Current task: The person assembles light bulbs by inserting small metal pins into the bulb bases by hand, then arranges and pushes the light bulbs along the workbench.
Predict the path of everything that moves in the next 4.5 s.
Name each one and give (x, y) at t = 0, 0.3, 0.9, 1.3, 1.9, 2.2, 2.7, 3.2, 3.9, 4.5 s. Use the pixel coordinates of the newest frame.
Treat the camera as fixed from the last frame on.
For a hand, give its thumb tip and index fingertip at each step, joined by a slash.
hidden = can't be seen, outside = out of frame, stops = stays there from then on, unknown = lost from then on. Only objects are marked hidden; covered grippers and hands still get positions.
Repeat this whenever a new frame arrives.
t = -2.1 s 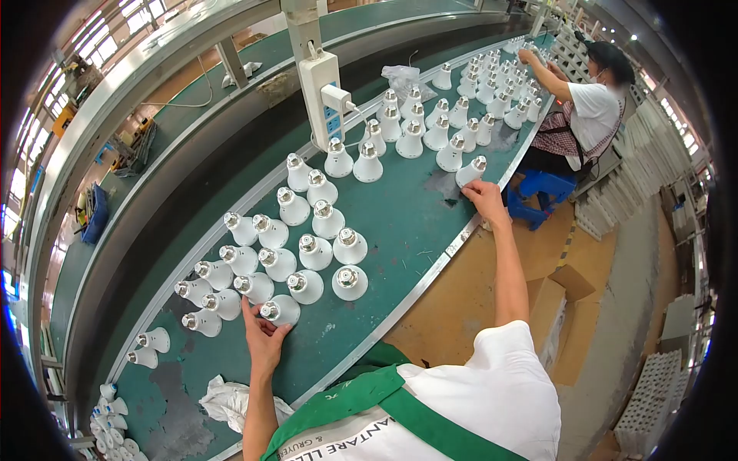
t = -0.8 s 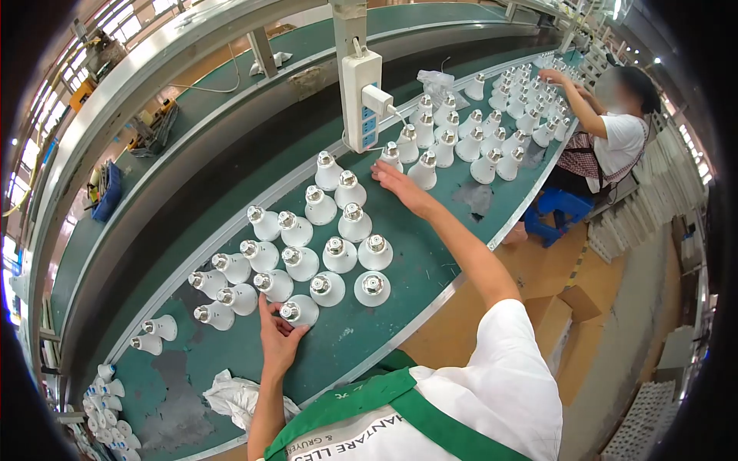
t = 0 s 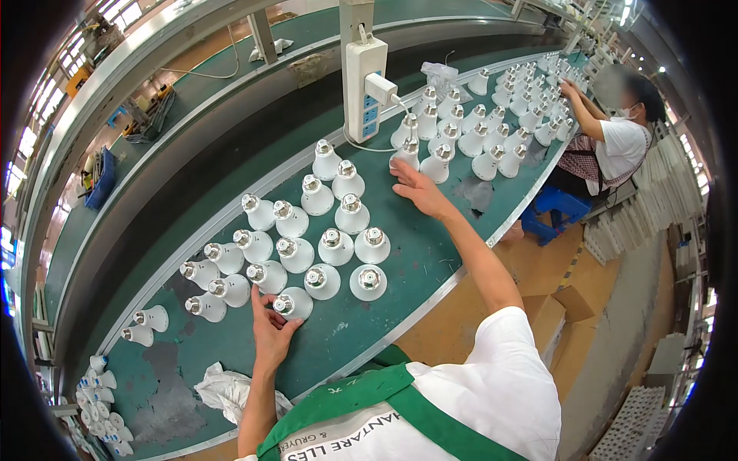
white light bulb: (405, 158) (423, 146) (423, 146) (423, 146) (423, 146) (423, 146) (423, 146) hidden hidden hidden
white light bulb: (293, 304) (293, 304) (293, 304) (293, 304) (293, 304) (294, 304) (344, 264) (392, 219) (427, 182) (382, 230)
white light bulb: (268, 277) (268, 277) (268, 277) (268, 277) (268, 277) (277, 272) (335, 229) (392, 186) (426, 153) hidden
white light bulb: (322, 281) (322, 281) (322, 281) (322, 281) (322, 281) (322, 281) (369, 238) (420, 209) (451, 176) hidden
white light bulb: (368, 281) (368, 281) (368, 281) (368, 281) (368, 281) (367, 280) (402, 229) (454, 214) (478, 193) (481, 186)
white light bulb: (372, 244) (372, 244) (372, 244) (372, 244) (372, 244) (376, 241) (418, 199) (451, 185) (477, 166) hidden
white light bulb: (336, 247) (336, 247) (336, 247) (336, 247) (336, 247) (336, 247) (381, 203) (420, 176) (450, 149) hidden
white light bulb: (295, 254) (295, 254) (295, 254) (295, 254) (295, 254) (295, 254) (346, 197) (351, 179) stops
white light bulb: (352, 214) (352, 214) (352, 214) (352, 214) (352, 214) (352, 214) (396, 174) (400, 154) hidden hidden
white light bulb: (347, 181) (347, 181) (347, 181) (347, 181) (347, 181) (347, 181) (362, 167) (367, 153) (367, 153) hidden
left hand: (299, 323)/(255, 285) (300, 323)/(256, 284) (300, 323)/(255, 284) (297, 323)/(255, 284) (298, 323)/(252, 283) (304, 320)/(262, 272) (349, 283)/(319, 223) (394, 239)/(378, 182) (428, 202)/(413, 151) (309, 291)/(272, 246)
right hand: (395, 187)/(396, 158) (430, 174)/(433, 152) (429, 149)/(435, 124) (425, 144)/(434, 122) (390, 284)/(391, 229) (362, 298)/(393, 230) (402, 242)/(438, 186) (440, 227)/(465, 184) (458, 198)/(489, 172) (470, 190)/(504, 173)

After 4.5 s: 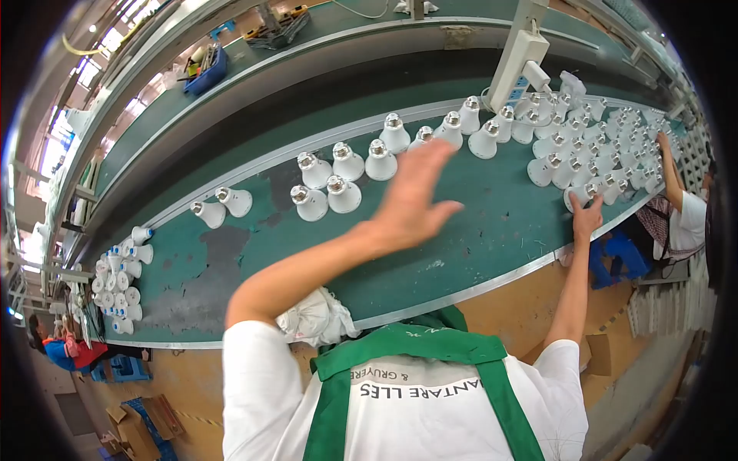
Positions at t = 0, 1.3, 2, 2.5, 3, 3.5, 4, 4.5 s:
white light bulb: (484, 139) (496, 171) (553, 168) hidden hidden hidden hidden hidden
white light bulb: (422, 141) (454, 130) (466, 134) stops
white light bulb: (394, 134) (425, 113) (441, 114) stops
white light bulb: (381, 161) (441, 156) (511, 162) (525, 159) (526, 158) (526, 158) (535, 149) hidden
white light bulb: (347, 161) (411, 137) (427, 136) stops
white light bulb: (314, 169) (396, 164) hidden hidden hidden hidden hidden hidden
white light bulb: (343, 194) (423, 182) (522, 216) (522, 213) (528, 213) (568, 216) (572, 208) hidden
white light bulb: (309, 202) (411, 217) (453, 245) stops
left hand: (453, 205)/(452, 147) (385, 222)/(386, 148) (495, 214)/(501, 147) (506, 202)/(516, 141) (503, 221)/(502, 153) (505, 209)/(509, 145) (522, 199)/(524, 142) (529, 196)/(529, 147)
right hand: (572, 194)/(601, 192) (495, 175)/(506, 157) (530, 191)/(549, 182) (531, 191)/(550, 181) (530, 233)/(560, 217) (557, 215)/(576, 213) (564, 208)/(584, 205) (569, 200)/(586, 196)

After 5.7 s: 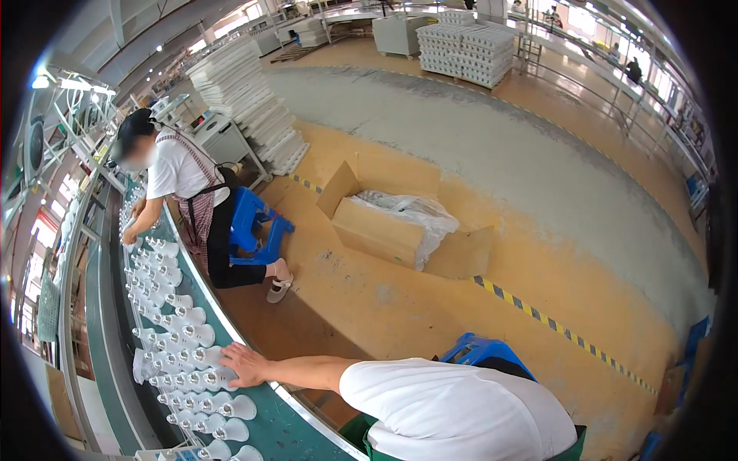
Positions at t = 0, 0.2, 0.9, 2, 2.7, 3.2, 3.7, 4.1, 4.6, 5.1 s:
left hand: (266, 445)/(256, 437) (254, 445)/(249, 436) outside (283, 451)/(264, 450) outside outside outside outside outside outside
right hand: (233, 385)/(222, 360) (234, 385)/(222, 361) (232, 381)/(220, 363) (233, 385)/(227, 366) (232, 385)/(228, 366) (231, 380)/(224, 365) (231, 380)/(224, 363) (230, 376)/(224, 361) (275, 419)/(270, 426) (288, 420)/(287, 421)

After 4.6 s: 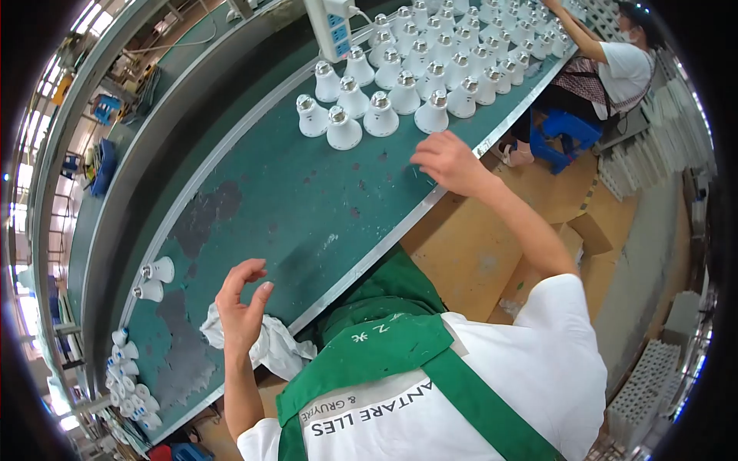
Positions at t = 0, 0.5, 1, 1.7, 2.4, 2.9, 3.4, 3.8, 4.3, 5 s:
small metal pin: hidden hidden (266, 320) (232, 334) (241, 331) (237, 333) (240, 344) stops
left hand: (270, 285)/(262, 264) (279, 319)/(270, 301) (262, 333)/(272, 325) (228, 336)/(235, 337) (244, 333)/(244, 333) (236, 337)/(235, 335) (242, 344)/(234, 346) (228, 348)/(236, 339) (226, 346)/(247, 338) (232, 343)/(248, 343)
right hand: (431, 164)/(422, 157) (422, 177)/(422, 176) (267, 316)/(265, 314) (237, 334)/(229, 333) (244, 329)/(237, 331) (299, 309)/(295, 308) (246, 341)/(239, 342) (242, 342)/(237, 344) stops

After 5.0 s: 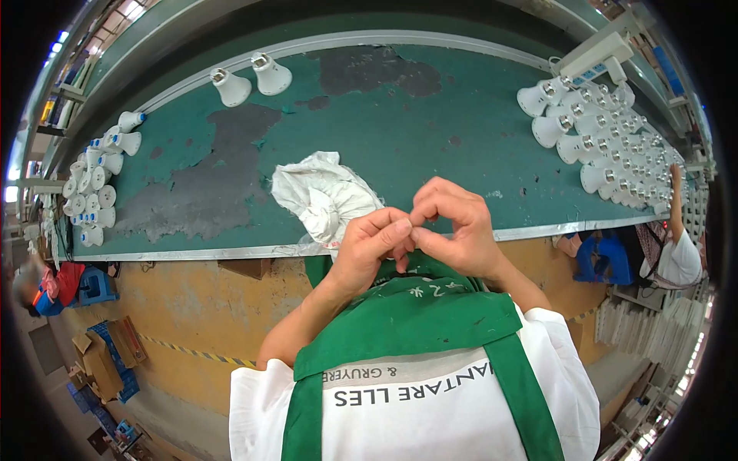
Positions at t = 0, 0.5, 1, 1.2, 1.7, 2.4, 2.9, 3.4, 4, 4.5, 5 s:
white light bulb: (271, 74) (271, 74) (271, 74) (271, 74) (271, 73) (399, 147) (435, 213) (441, 217) (442, 215) (447, 229) (446, 231)
small metal pin: (412, 227) (400, 218) (395, 200) (395, 189) (417, 163) (457, 171) (462, 201) (466, 209) (469, 209) (464, 214) (464, 218)
left hand: (401, 218)/(413, 231) (391, 211)/(397, 225) (387, 190)/(390, 204) (387, 181)/(388, 189) (284, 83)/(245, 72) (409, 156)/(393, 121) (442, 231)/(441, 187) (444, 235)/(446, 193) (449, 233)/(449, 192) (459, 251)/(456, 204) (458, 248)/(455, 204)
right hand: (415, 231)/(418, 223) (408, 220)/(410, 214) (403, 204)/(406, 199) (401, 190)/(404, 188) (424, 161)/(419, 162) (465, 171)/(464, 172) (471, 205)/(473, 201) (476, 212)/(479, 208) (476, 212)/(480, 205) (473, 222)/(479, 204) (472, 220)/(477, 212)

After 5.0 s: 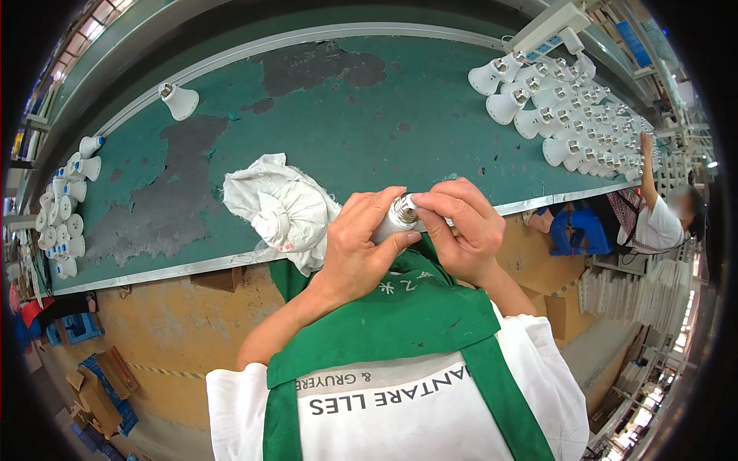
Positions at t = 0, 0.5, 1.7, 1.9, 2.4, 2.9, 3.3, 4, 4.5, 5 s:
white light bulb: (395, 219) (406, 216) (540, 149) (544, 148) stops
small metal pin: hidden hidden hidden hidden hidden hidden hidden (423, 194) (403, 204) (406, 212)
left hand: (411, 236)/(401, 189) (419, 236)/(410, 189) (418, 217)/(413, 164) (412, 217)/(405, 168) (413, 221)/(410, 175) (413, 225)/(413, 181) (415, 226)/(417, 191) (415, 199)/(419, 201) (394, 210)/(393, 206) (398, 214)/(396, 211)
right hand: (420, 205)/(422, 194) (427, 204)/(432, 187) (542, 143)/(553, 142) (549, 139)/(558, 143) (554, 149)/(564, 150) (552, 183)/(552, 181) (544, 178)/(545, 178) (429, 197)/(427, 193) (420, 205)/(419, 199) (443, 211)/(450, 211)

